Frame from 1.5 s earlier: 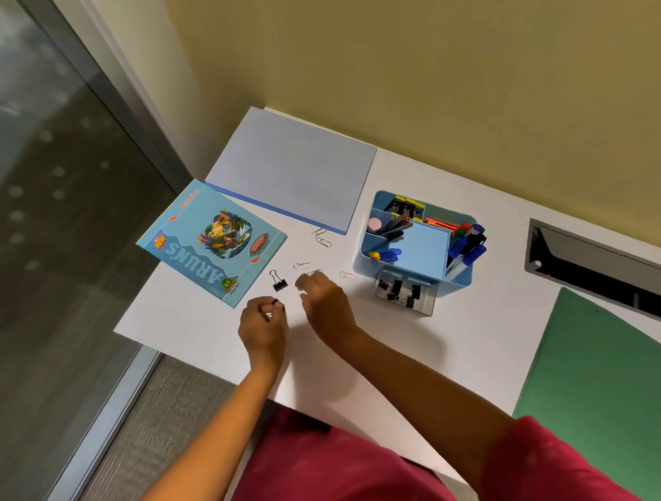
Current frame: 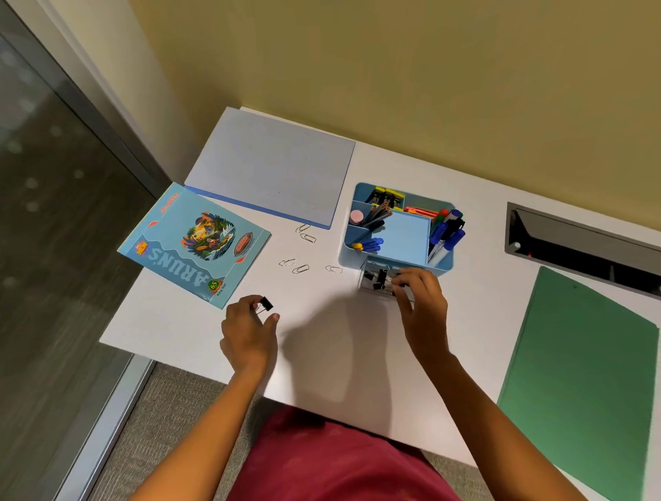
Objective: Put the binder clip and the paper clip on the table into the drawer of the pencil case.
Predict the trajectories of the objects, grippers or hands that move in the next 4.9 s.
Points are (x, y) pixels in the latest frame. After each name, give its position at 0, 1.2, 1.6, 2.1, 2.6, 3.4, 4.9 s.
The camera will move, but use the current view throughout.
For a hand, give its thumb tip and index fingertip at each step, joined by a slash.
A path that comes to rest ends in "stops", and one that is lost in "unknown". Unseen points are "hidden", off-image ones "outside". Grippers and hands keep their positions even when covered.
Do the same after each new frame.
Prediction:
black binder clip: (264, 305) (385, 277) hidden hidden hidden hidden hidden
clear upper drawer: (382, 281) (382, 281) (382, 281) (388, 282) (390, 268) stops
clear lower drawer: hidden hidden hidden hidden hidden (385, 272) (387, 291)
left hand: (276, 313)/(267, 302) (387, 277)/(383, 262) (369, 273)/(360, 261) (349, 291)/(354, 288) (360, 274)/(375, 271) (354, 278)/(359, 279) (339, 305)/(339, 300)
right hand: (396, 287)/(396, 283) (440, 306)/(437, 299) (426, 313)/(426, 301) (401, 305)/(417, 302) (396, 281)/(413, 276) (389, 306)/(390, 275) (337, 264)/(325, 254)

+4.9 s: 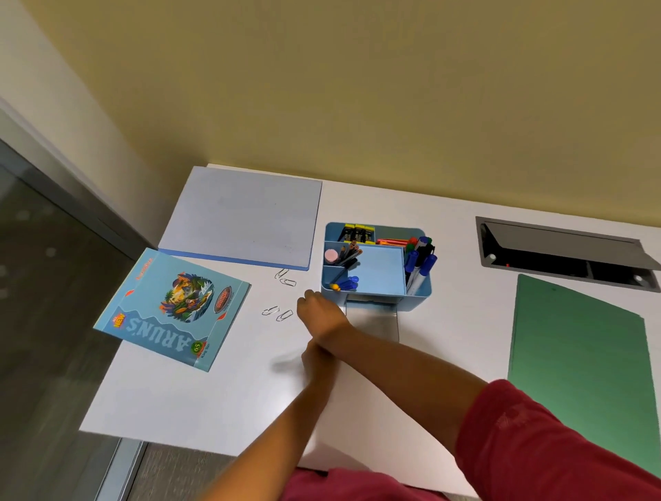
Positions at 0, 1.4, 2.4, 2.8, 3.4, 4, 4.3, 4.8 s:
silver paper clip: (284, 315) (284, 315) (284, 315) (281, 318) (295, 333) hidden hidden hidden
silver paper clip: (271, 311) (271, 311) (271, 311) (270, 311) (271, 311) (272, 311) (273, 311) (360, 319)
left hand: (327, 347)/(327, 342) (333, 349)/(338, 354) (274, 320)/(273, 319) (267, 315)/(262, 310) (266, 320)/(263, 309) (267, 320)/(266, 311) (267, 316)/(265, 316) (357, 316)/(350, 316)
right hand: (319, 305)/(307, 297) (338, 341)/(320, 332) (317, 335)/(307, 317) (292, 325)/(285, 309) (301, 342)/(304, 331) (362, 331)/(366, 325) (371, 325)/(374, 323) (394, 341)/(395, 335)

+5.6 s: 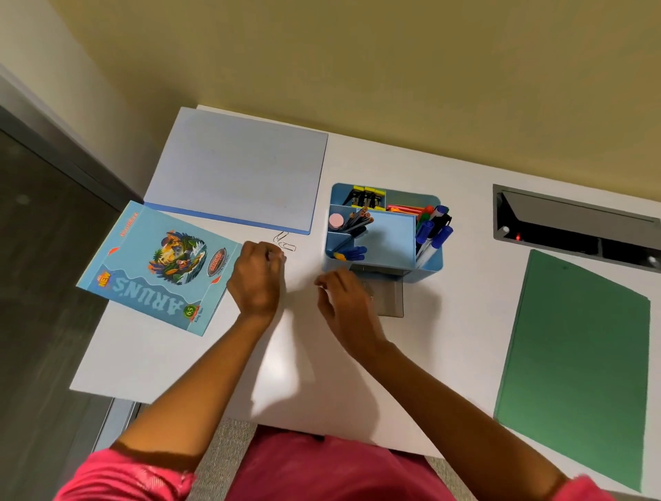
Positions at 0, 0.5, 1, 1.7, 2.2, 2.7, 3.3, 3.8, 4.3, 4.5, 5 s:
silver paper clip: (288, 247) (288, 245) (295, 264) (305, 292) (374, 296) hidden hidden hidden hidden hidden hidden
silver paper clip: (280, 237) (281, 236) (287, 237) (288, 237) (293, 241) (323, 276) (353, 296) hidden hidden hidden hidden
clear lower drawer: (378, 297) (378, 297) (378, 297) (378, 297) (378, 297) (378, 297) (378, 297) (373, 295) (372, 280) (372, 273) (369, 187)
left hand: (274, 250)/(275, 252) (270, 234)/(269, 234) (274, 239)/(267, 240) (285, 238)/(276, 236) (284, 240)/(277, 241) (320, 274)/(319, 276) (355, 295)/(353, 298) (329, 302)/(347, 320) (332, 279)/(358, 291) (333, 269)/(360, 278) (326, 241)/(333, 248)
right hand: (318, 295)/(317, 285) (290, 255)/(284, 241) (292, 271)/(287, 259) (303, 318)/(311, 299) (375, 298)/(384, 292) (396, 299)/(401, 295) (420, 325)/(421, 324) (407, 322)/(402, 329) (401, 303)/(396, 304) (401, 299)/(396, 301) (444, 256)/(444, 259)

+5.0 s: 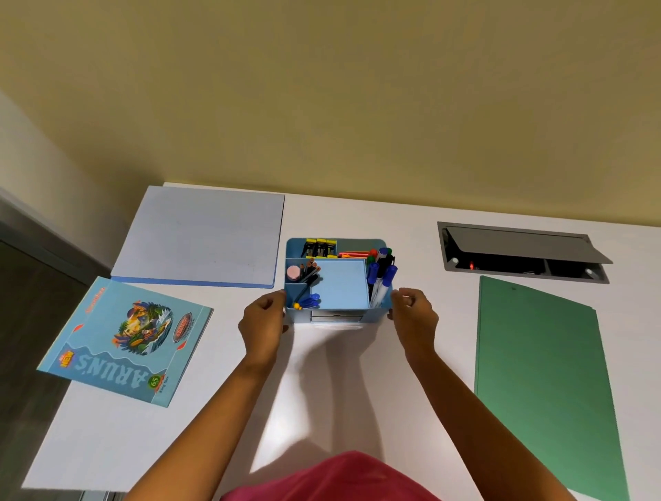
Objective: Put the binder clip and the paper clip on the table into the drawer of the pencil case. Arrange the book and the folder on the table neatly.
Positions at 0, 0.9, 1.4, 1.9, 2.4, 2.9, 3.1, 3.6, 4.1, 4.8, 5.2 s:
blue desk organizer with pens: (338, 281) (329, 220) (325, 201) (324, 199) (341, 199) stops
light blue ARUN'S book: (127, 340) (127, 340) (127, 340) (127, 340) (133, 339) (131, 333) (132, 334) (161, 284) (311, 257) (419, 270) (414, 264)
left hand: (283, 292)/(289, 298) (277, 232)/(285, 231) (277, 212)/(283, 218) (269, 206)/(275, 213) (204, 320)/(157, 342) (165, 348)/(120, 384) (149, 361)/(118, 381) (154, 340)/(125, 336) (281, 302)/(263, 281) (385, 293)/(390, 267) (380, 287)/(383, 266)
right hand: (396, 292)/(397, 295) (373, 236)/(375, 243) (366, 220)/(369, 221) (363, 208)/(374, 213) (301, 268)/(303, 268) (257, 319)/(253, 319) (255, 323)/(254, 315) (267, 293)/(274, 275) (363, 295)/(363, 281) (453, 316)/(455, 299) (456, 295)/(448, 279)

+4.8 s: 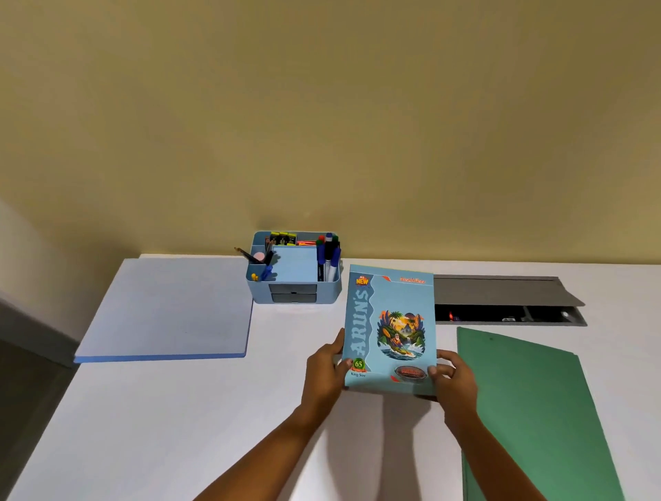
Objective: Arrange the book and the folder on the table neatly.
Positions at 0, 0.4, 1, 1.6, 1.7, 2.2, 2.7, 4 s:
light blue ARUN'S book: (390, 330) (389, 321) (380, 303) stops
left hand: (353, 358)/(356, 330) (355, 348)/(357, 325) (366, 363)/(350, 325) (362, 347)/(347, 311) (362, 349)/(343, 310) (371, 405)/(361, 372) (429, 476)/(428, 434) (463, 475)/(447, 440)
right hand: (432, 375)/(430, 357) (434, 350)/(425, 334) (410, 354)/(410, 325) (407, 344)/(401, 324) (408, 346)/(403, 323) (453, 408)/(453, 380) outside/(551, 482) (602, 487)/(631, 490)

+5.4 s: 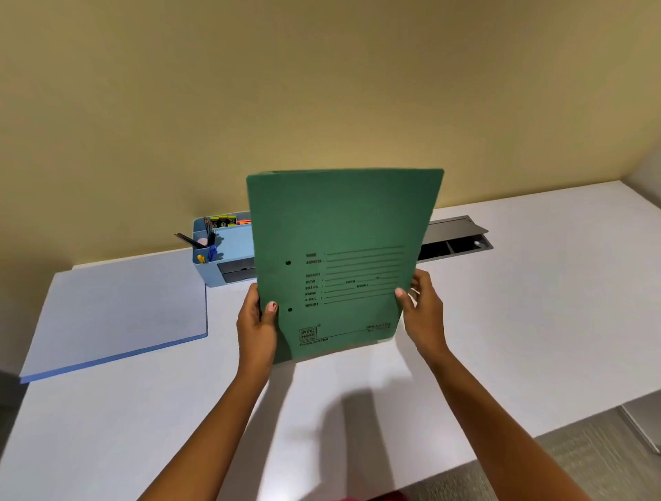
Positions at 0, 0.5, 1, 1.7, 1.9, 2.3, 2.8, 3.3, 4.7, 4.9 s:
green paper folder: (339, 260) (334, 286) (372, 254) (525, 244) (544, 254) (541, 255) (528, 244) (538, 241) (538, 241) hidden
left hand: (271, 304)/(276, 277) (269, 331)/(271, 306) (319, 308)/(321, 291) (500, 281)/(498, 277) (519, 279)/(517, 279) (521, 281)/(525, 281) (517, 272)/(513, 270) (497, 260)/(496, 258) (200, 357)/(203, 351) (176, 360)/(183, 360)
right hand: (398, 290)/(403, 274) (388, 325)/(385, 312) (436, 294)/(432, 289) (603, 277)/(595, 262) (617, 284)/(608, 270) (610, 272)/(602, 263) (583, 250)/(575, 235) (564, 250)/(560, 237) (248, 333)/(236, 326) (219, 334)/(208, 317)

